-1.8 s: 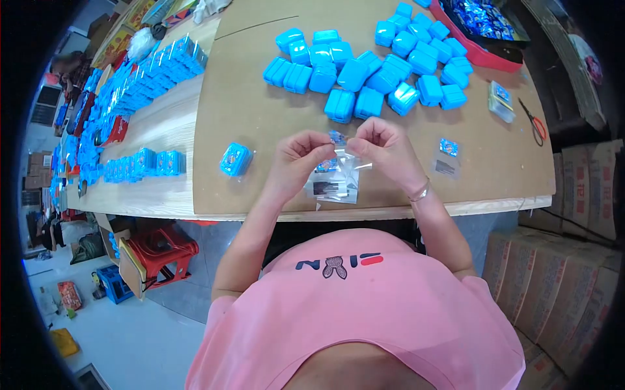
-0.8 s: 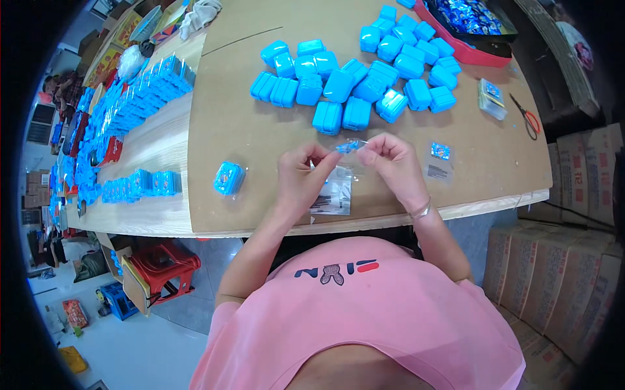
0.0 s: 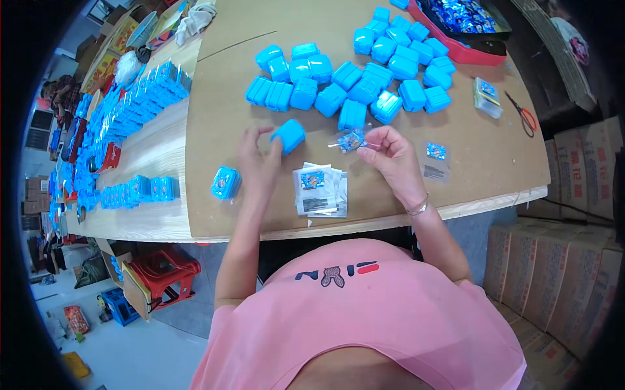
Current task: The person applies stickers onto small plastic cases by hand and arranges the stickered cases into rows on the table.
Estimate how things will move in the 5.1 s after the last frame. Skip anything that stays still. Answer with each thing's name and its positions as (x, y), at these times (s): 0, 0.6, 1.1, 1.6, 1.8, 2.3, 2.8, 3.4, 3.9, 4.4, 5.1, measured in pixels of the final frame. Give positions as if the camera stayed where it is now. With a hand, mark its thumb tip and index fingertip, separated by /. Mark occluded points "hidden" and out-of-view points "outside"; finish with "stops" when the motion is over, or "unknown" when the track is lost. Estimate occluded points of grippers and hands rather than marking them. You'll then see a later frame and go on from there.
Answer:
blue plastic case with printed sleeve: (226, 182) (226, 182) (226, 182) (226, 182) (226, 182) (226, 182) (226, 182) (226, 182) (226, 182) (196, 187) (145, 189)
blue plastic case: (288, 136) (286, 134) (289, 144) (290, 149) (294, 152) (300, 153) (301, 158) (308, 151) (276, 171) (223, 183) (165, 192)
clear sleeve with cartoon label: (351, 141) (325, 136) (318, 137) (322, 140) (327, 137) (328, 139) (318, 146) (310, 150) (280, 171) (225, 183) (197, 183)
left hand: (279, 140)/(273, 129) (286, 147)/(281, 142) (280, 148)/(277, 136) (278, 153)/(280, 136) (283, 159)/(280, 136) (295, 167)/(287, 130) (297, 172)/(289, 131) (306, 164)/(300, 136) (276, 190)/(262, 165) (208, 200)/(193, 185) (154, 193)/(139, 186)
right hand: (362, 154)/(368, 141) (331, 148)/(333, 142) (324, 142)/(324, 139) (323, 144)/(321, 141) (324, 145)/(320, 140) (324, 146)/(321, 134) (324, 156)/(325, 130) (307, 175)/(317, 108) (279, 193)/(265, 138) (221, 198)/(204, 166) (169, 206)/(148, 179)

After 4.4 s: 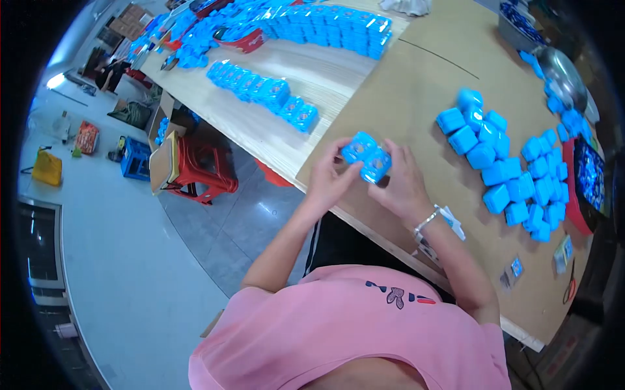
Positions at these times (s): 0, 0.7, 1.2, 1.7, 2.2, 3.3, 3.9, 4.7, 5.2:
blue plastic case with printed sleeve: (357, 149) (304, 104) (349, 127) (314, 121) (299, 116) hidden hidden hidden hidden
blue plastic case: (375, 165) (307, 121) (327, 127) (327, 127) (322, 120) (306, 120) stops
blue plastic case: (496, 199) (496, 199) (496, 199) (496, 199) (496, 199) (496, 199) (494, 206) (502, 232) (502, 232)
clear sleeve with cartoon label: (376, 166) (348, 141) (328, 125) (328, 125) (324, 120) hidden hidden hidden hidden
clear sleeve with cartoon label: (512, 271) (512, 271) (512, 271) (512, 271) (512, 271) (512, 271) (514, 268) (510, 257) (511, 251)
clear sleeve with cartoon label: hidden hidden hidden hidden hidden hidden (510, 266) (502, 255) (485, 249)
left hand: (360, 170)/(354, 144) (305, 115)/(296, 94) (424, 175)/(433, 156) (329, 149)/(321, 134) (285, 115)/(275, 101) (299, 116)/(288, 97) (483, 211)/(494, 198) (502, 263)/(508, 252) (490, 258)/(487, 256)
right hand: (374, 178)/(385, 141) (307, 138)/(308, 97) (527, 270)/(528, 267) (473, 224)/(480, 206) (314, 133)/(327, 99) (379, 159)/(388, 135) (520, 274)/(521, 275) (516, 256)/(520, 254) (512, 263)/(512, 263)

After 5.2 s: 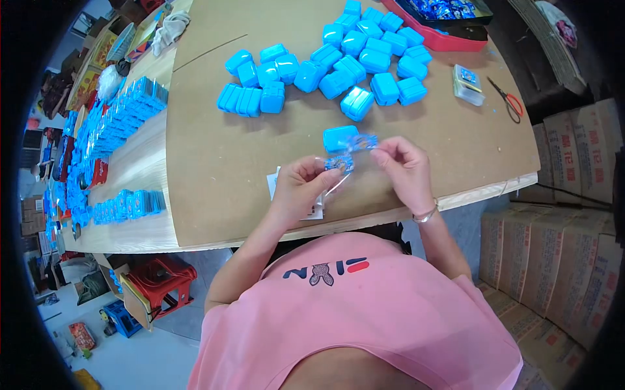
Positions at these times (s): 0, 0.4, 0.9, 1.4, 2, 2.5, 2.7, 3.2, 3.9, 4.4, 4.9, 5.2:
blue plastic case: (340, 138) (340, 138) (340, 138) (345, 144) (332, 148) (331, 158) (328, 156) (313, 156) (208, 191) stops
clear sleeve with cartoon label: (362, 147) (389, 152) (361, 165) (381, 143) (370, 145) (358, 148) (351, 150) (316, 153) (208, 191) stops
clear sleeve with cartoon label: (337, 170) (365, 191) (360, 193) (360, 193) (360, 193) (360, 193) (360, 193) (361, 193) (361, 192) (350, 176) (375, 144) (395, 128)
left hand: (339, 177)/(335, 178) (361, 173)/(357, 175) (344, 172)/(345, 173) (334, 149)/(328, 132) (326, 155)/(319, 141) (326, 167)/(316, 147) (324, 169)/(313, 147) (320, 162)/(308, 131) (204, 191)/(202, 185) (338, 181)/(339, 174) (357, 158)/(358, 154) (359, 114)/(347, 98)
right hand: (377, 156)/(378, 155) (402, 158)/(403, 158) (383, 166)/(383, 161) (385, 153)/(384, 143) (369, 158)/(364, 148) (361, 155)/(358, 146) (349, 162)/(355, 136) (314, 174)/(335, 110) (387, 177)/(388, 171) (367, 169)/(370, 164) (389, 149)/(391, 150) (410, 135)/(409, 133)

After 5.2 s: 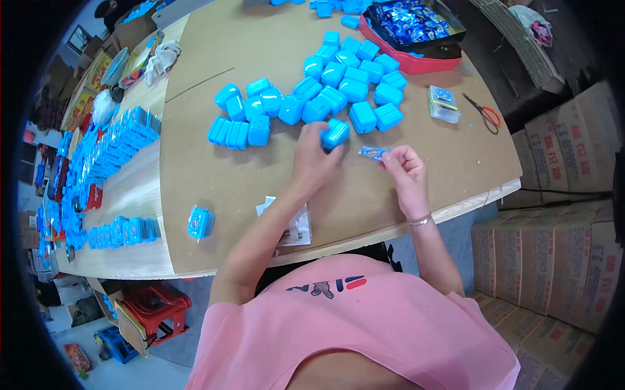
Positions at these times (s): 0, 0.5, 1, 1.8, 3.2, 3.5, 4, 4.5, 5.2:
blue plastic case: (200, 222) (200, 222) (200, 222) (200, 222) (200, 222) (199, 222) (210, 212) (103, 246) (86, 238)
blue plastic case: (334, 134) (323, 154) (321, 162) (317, 169) (286, 183) (217, 223) (208, 225) (103, 244) (88, 240)
clear sleeve with cartoon label: (200, 222) (200, 222) (200, 222) (200, 222) (200, 222) (198, 222) (206, 214) (100, 248) (85, 239)
clear sleeve with cartoon label: (372, 154) (345, 165) (346, 162) (342, 164) (291, 181) (221, 221) (212, 223) (107, 241) (89, 239)
left hand: (339, 144)/(328, 129) (334, 179)/(333, 165) (322, 171)/(315, 158) (318, 188)/(307, 165) (283, 201)/(280, 181) (191, 234)/(175, 225) (216, 229)/(189, 218) (110, 249)/(92, 249) (88, 236)/(77, 238)
right hand: (386, 160)/(385, 158) (350, 175)/(350, 167) (351, 175)/(349, 170) (349, 170)/(344, 164) (289, 207)/(297, 145) (230, 237)/(210, 197) (227, 240)/(211, 192) (234, 209)/(219, 183) (229, 202)/(218, 186)

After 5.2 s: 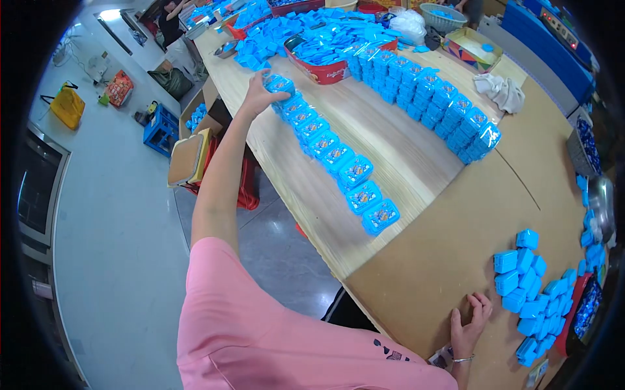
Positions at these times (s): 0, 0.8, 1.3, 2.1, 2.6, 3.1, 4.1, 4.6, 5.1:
blue plastic case: (277, 86) (536, 389) hidden hidden hidden hidden hidden hidden hidden
clear sleeve with cartoon label: hidden hidden hidden hidden hidden outside (465, 368) (476, 381) (488, 387)
small bunch of clear printed sleeves: hidden hidden hidden hidden hidden hidden (456, 361) (466, 374) (469, 380)
pile of blue plastic cases: (534, 298) (534, 298) (534, 298) (540, 297) (528, 315) (529, 315) (533, 323) stops

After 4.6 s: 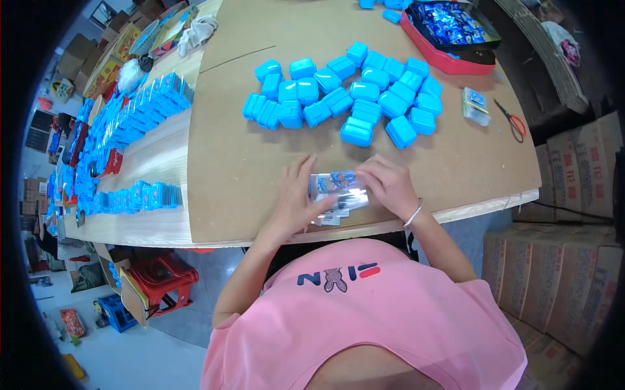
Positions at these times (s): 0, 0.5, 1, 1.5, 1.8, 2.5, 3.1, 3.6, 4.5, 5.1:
blue plastic case: (356, 133) (356, 133) (356, 133) (356, 133) (356, 133) (359, 136) (340, 158) (325, 159) (313, 162) (312, 169)
clear sleeve with cartoon label: (348, 187) (395, 174) (397, 172) (389, 159) (386, 158) (397, 147) (374, 150) (352, 153) (313, 153) (305, 167)
small bunch of clear printed sleeves: (349, 193) (382, 191) (379, 185) stops
left hand: (331, 193)/(321, 162) (377, 181)/(380, 172) (393, 182)/(393, 179) (375, 169)/(380, 175) (366, 161)/(372, 169) (360, 142)/(357, 125) (340, 159)/(334, 147) (325, 168)/(318, 151) (314, 169)/(310, 145) (308, 181)/(304, 156)
right hand: (364, 174)/(364, 173) (417, 176)/(418, 174) (407, 176)/(408, 175) (396, 165)/(398, 165) (401, 161)/(401, 158) (399, 158)/(396, 150) (373, 163)/(371, 155) (358, 160)/(351, 155) (308, 181)/(323, 119) (308, 191)/(319, 129)

